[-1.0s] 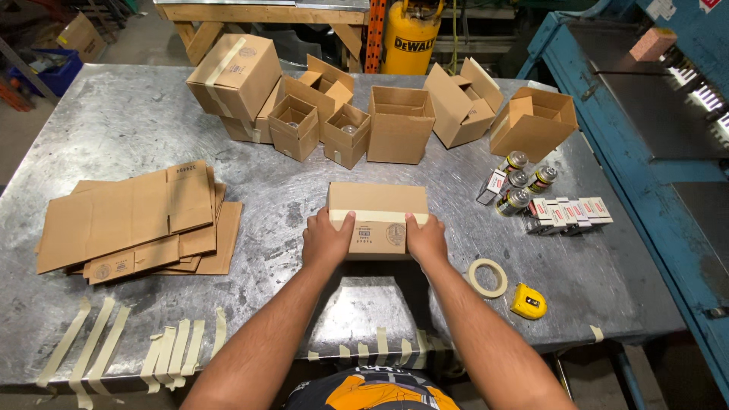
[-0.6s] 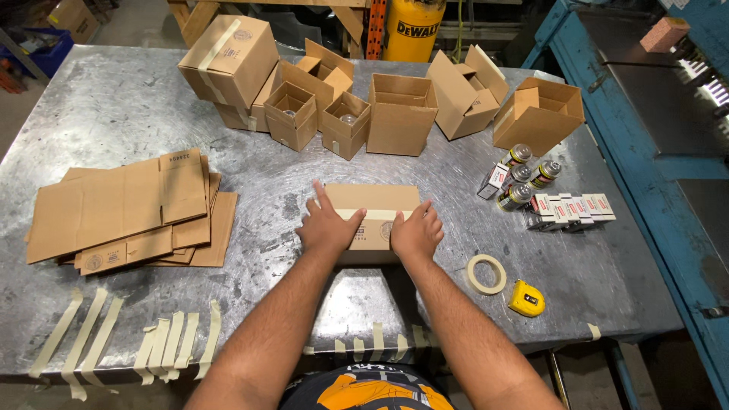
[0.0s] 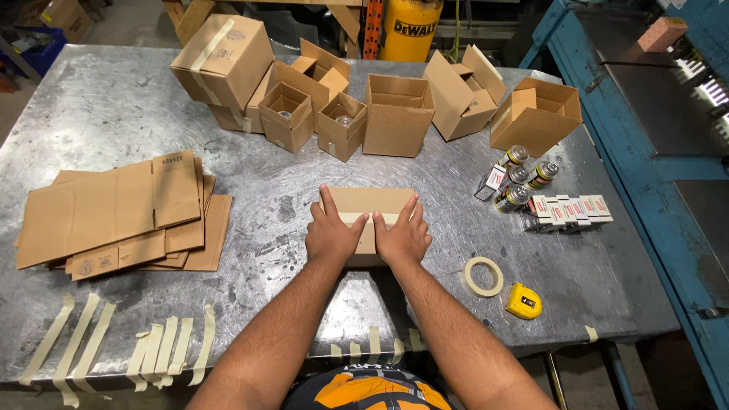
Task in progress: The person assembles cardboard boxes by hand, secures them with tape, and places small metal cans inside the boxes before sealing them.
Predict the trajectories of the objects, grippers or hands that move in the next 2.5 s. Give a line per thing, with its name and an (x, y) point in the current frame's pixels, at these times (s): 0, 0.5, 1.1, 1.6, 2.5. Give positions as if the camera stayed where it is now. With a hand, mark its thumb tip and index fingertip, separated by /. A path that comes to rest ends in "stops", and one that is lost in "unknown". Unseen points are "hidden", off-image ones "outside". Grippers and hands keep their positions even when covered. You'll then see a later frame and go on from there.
left hand: (367, 214)/(321, 187) (361, 216)/(318, 185) (329, 212)/(317, 202) (328, 207)/(328, 210) (321, 216)/(325, 204)
right hand: (375, 213)/(415, 196) (377, 215)/(422, 193) (405, 214)/(411, 205) (418, 207)/(409, 211) (414, 212)/(408, 209)

